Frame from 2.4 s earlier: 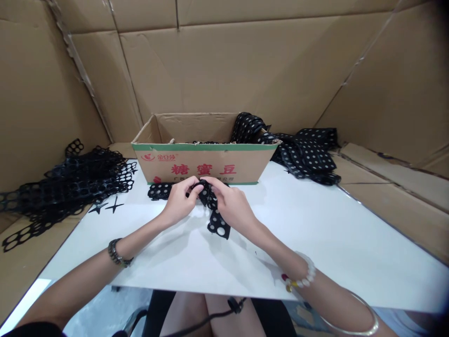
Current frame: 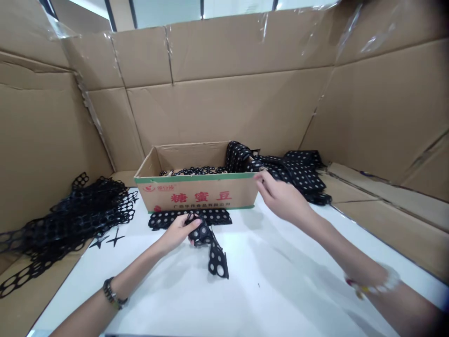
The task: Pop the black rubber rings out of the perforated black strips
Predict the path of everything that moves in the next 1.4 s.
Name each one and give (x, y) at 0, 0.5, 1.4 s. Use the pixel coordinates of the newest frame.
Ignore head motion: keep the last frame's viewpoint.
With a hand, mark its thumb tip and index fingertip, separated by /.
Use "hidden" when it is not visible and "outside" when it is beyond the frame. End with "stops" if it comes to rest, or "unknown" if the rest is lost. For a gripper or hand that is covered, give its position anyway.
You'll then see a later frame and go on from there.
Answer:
perforated black rubber strip: (209, 242) (209, 246) (199, 257)
left hand: (203, 219)/(202, 225) (200, 228)/(208, 229) (194, 229)/(199, 234)
right hand: (257, 184)/(255, 181) (213, 225)/(209, 215) (221, 152)/(209, 155)

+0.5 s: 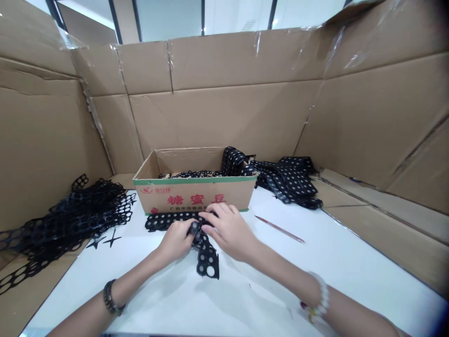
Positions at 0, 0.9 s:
perforated black rubber strip: (203, 246) (193, 256)
left hand: (196, 229)/(204, 230) (189, 229)/(194, 234)
right hand: (207, 226)/(204, 216) (211, 156)/(202, 159)

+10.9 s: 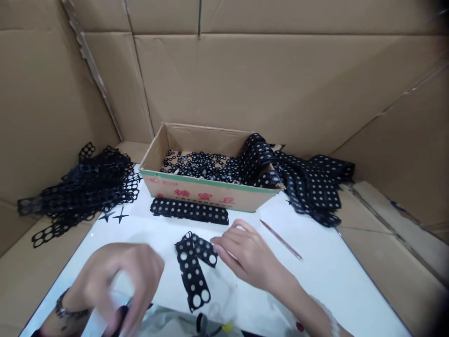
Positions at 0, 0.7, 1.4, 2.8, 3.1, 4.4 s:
perforated black rubber strip: (192, 263) (191, 251) (222, 194) (206, 169) (205, 167) (188, 166)
left hand: (154, 290)/(157, 286) (181, 275)/(190, 222) (218, 189)/(212, 199) (201, 149)/(202, 158) (199, 159)/(187, 165) (169, 145)/(167, 163)
right hand: (217, 249)/(212, 251) (193, 227)/(194, 234) (231, 173)/(230, 167) (243, 149)/(247, 152) (230, 148)/(226, 169) (208, 152)/(201, 174)

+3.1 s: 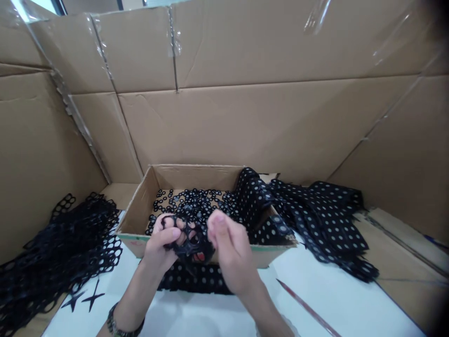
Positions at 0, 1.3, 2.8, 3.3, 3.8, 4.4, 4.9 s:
perforated black rubber strip: (189, 243) (168, 241) (123, 241) (107, 242) (84, 235) (117, 243) (110, 255)
left hand: (181, 230)/(167, 237) (144, 211)/(144, 233) (85, 222)/(102, 241) (54, 226)/(71, 237) (62, 220)/(98, 230) (71, 226)/(91, 241) (63, 250)/(99, 249)
right hand: (218, 214)/(218, 239) (191, 222)/(186, 249) (147, 222)/(149, 250) (143, 233)/(146, 255) (191, 202)/(200, 191) (146, 220)/(142, 242) (139, 234)/(142, 257)

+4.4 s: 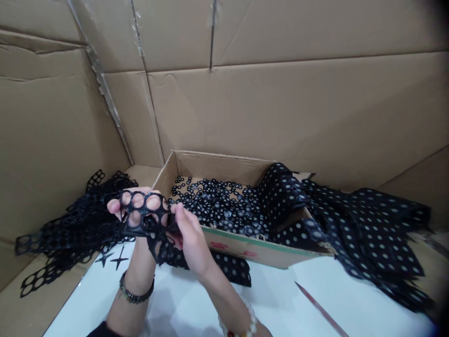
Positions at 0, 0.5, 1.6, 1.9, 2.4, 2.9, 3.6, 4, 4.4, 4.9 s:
perforated black rubber strip: (149, 220) (143, 230) (176, 232) (186, 233) (196, 221) (191, 226) (212, 212) (166, 199) (184, 218) (196, 221)
left hand: (111, 198)/(126, 214) (105, 219)/(132, 223) unknown
right hand: (176, 203)/(170, 223) (169, 215)/(170, 237) (234, 192)/(240, 199) (219, 199)/(204, 195) (216, 196)/(218, 196) (195, 204)/(192, 221) (244, 185)/(237, 206) (270, 182)/(263, 197) (226, 197)/(219, 203) (209, 196)/(200, 220)

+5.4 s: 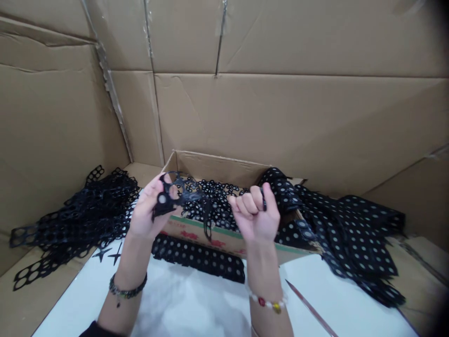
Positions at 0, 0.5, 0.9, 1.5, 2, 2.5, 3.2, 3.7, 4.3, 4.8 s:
perforated black rubber strip: (172, 197) (202, 209) (210, 210) (186, 201) (205, 208) (207, 210) (211, 210) (101, 204) hidden hidden
left hand: (167, 179)/(174, 190) (207, 207)/(202, 217) (214, 202)/(214, 212) (188, 189)/(193, 193) (208, 205)/(214, 209) (212, 206)/(213, 215) (198, 198)/(198, 206) (99, 191)/(90, 197) (153, 255)/(151, 245) (164, 245)/(160, 247)
right hand: (260, 183)/(256, 209) (243, 194)/(238, 209) (217, 197)/(216, 218) (236, 185)/(237, 209) (239, 196)/(259, 187) (236, 198)/(234, 192) (234, 188)/(223, 212) (241, 209)/(251, 203) (233, 208)/(229, 203) (208, 222)/(203, 216)

